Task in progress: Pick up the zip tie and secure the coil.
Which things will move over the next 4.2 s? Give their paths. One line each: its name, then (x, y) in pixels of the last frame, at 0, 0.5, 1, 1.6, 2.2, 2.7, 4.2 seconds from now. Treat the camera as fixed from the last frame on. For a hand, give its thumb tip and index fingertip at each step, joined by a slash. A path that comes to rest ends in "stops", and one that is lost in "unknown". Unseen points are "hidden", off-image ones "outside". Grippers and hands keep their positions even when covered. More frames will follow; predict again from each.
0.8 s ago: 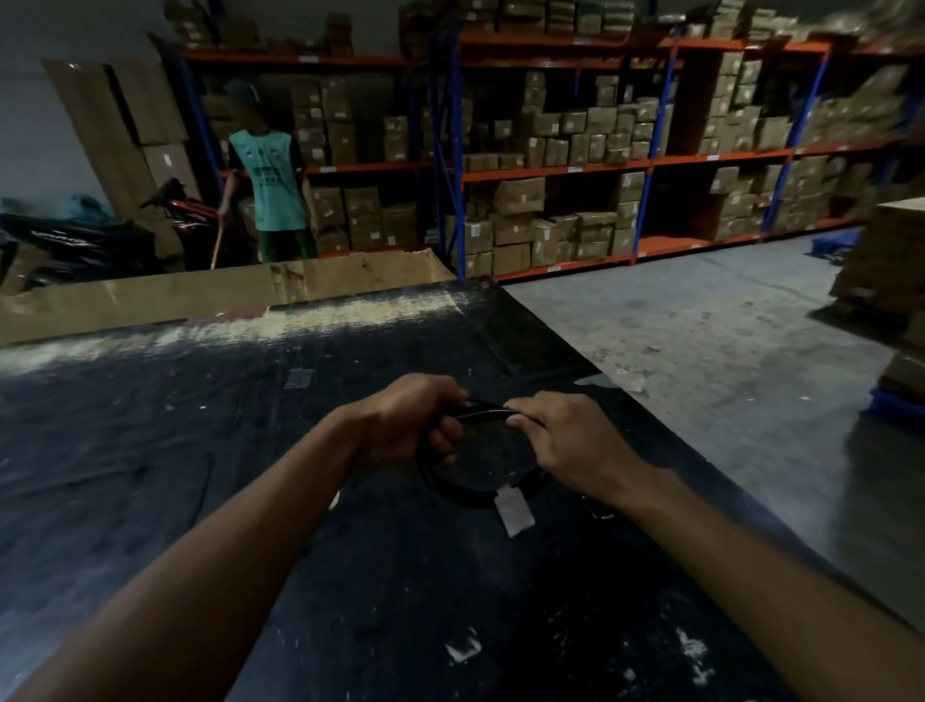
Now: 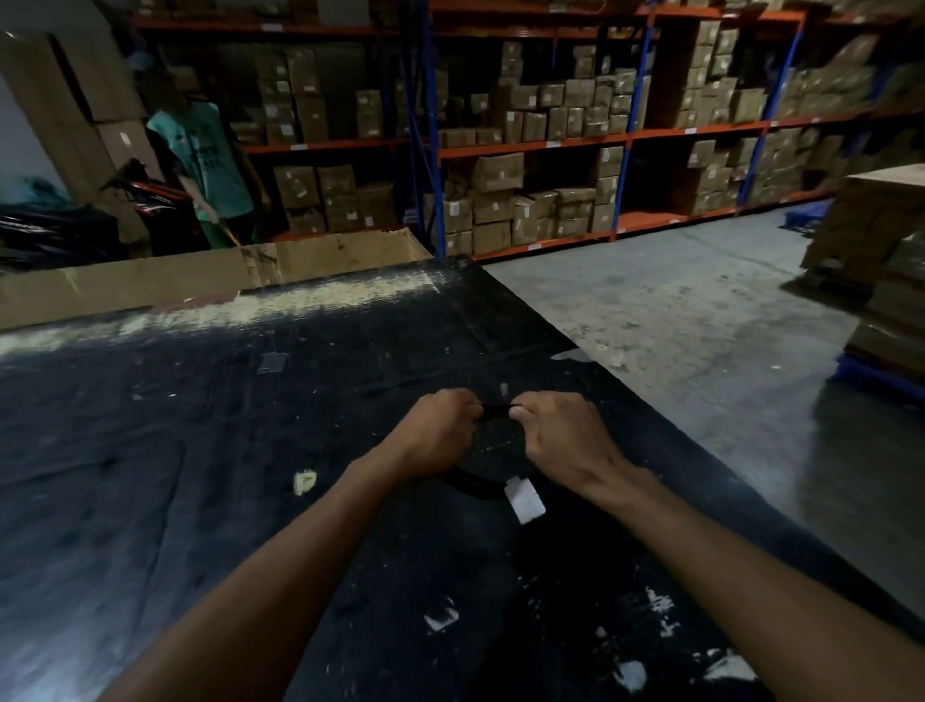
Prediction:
black cable coil with white tag: (488, 450) (487, 436) (484, 437) (477, 414) (480, 396) (485, 396) (499, 402)
black zip tie: hidden hidden (567, 462) (584, 460) (500, 389) (503, 364) (510, 352)
left hand: (473, 405)/(482, 423) (463, 387)/(472, 403) (464, 391)/(477, 400) (461, 368)/(461, 376) (467, 348)/(470, 355) (470, 340)/(473, 350) (494, 354)/(487, 345)
right hand: (515, 404)/(516, 419) (549, 391)/(556, 417) (562, 487)/(576, 450) (570, 476)/(580, 476) (498, 393)/(498, 382) (513, 369)/(508, 361) (511, 358)/(505, 350)

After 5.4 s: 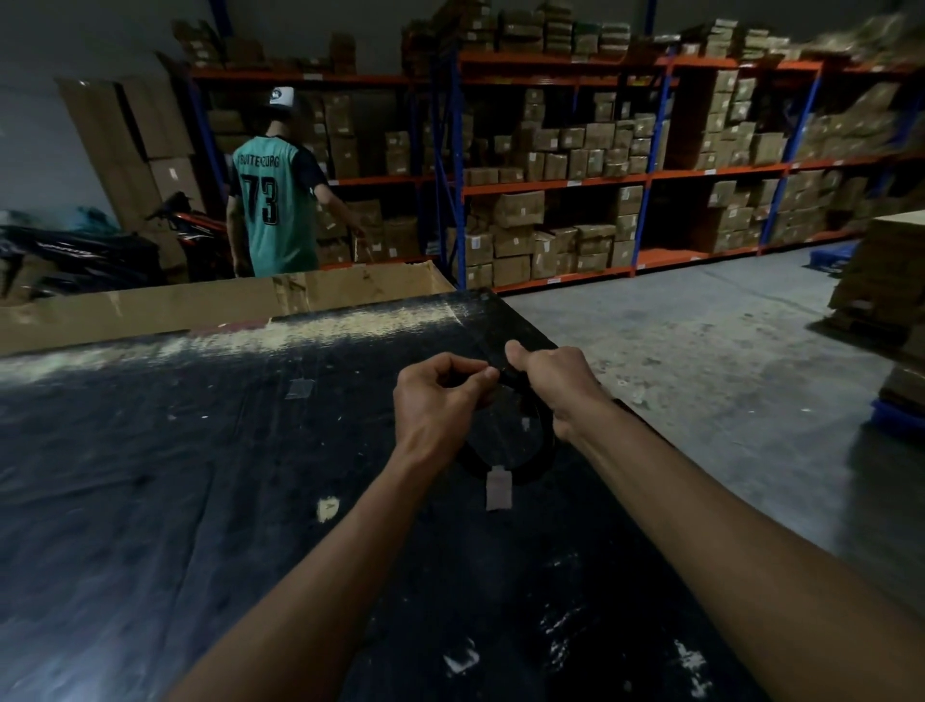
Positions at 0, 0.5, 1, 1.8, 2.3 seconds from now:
black cable coil with white tag: (504, 428) (393, 416) (327, 456) (344, 450) (347, 452)
black zip tie: (504, 373) (398, 364) (336, 407) hidden hidden
left hand: (491, 371)/(489, 369) (359, 363)/(358, 368) (281, 452)/(293, 459) (303, 456)/(296, 448) (310, 459)/(304, 454)
right hand: (505, 342)/(504, 370) (422, 392)/(422, 414) (359, 441)/(371, 465) (383, 442)/(380, 435) (385, 446)/(384, 446)

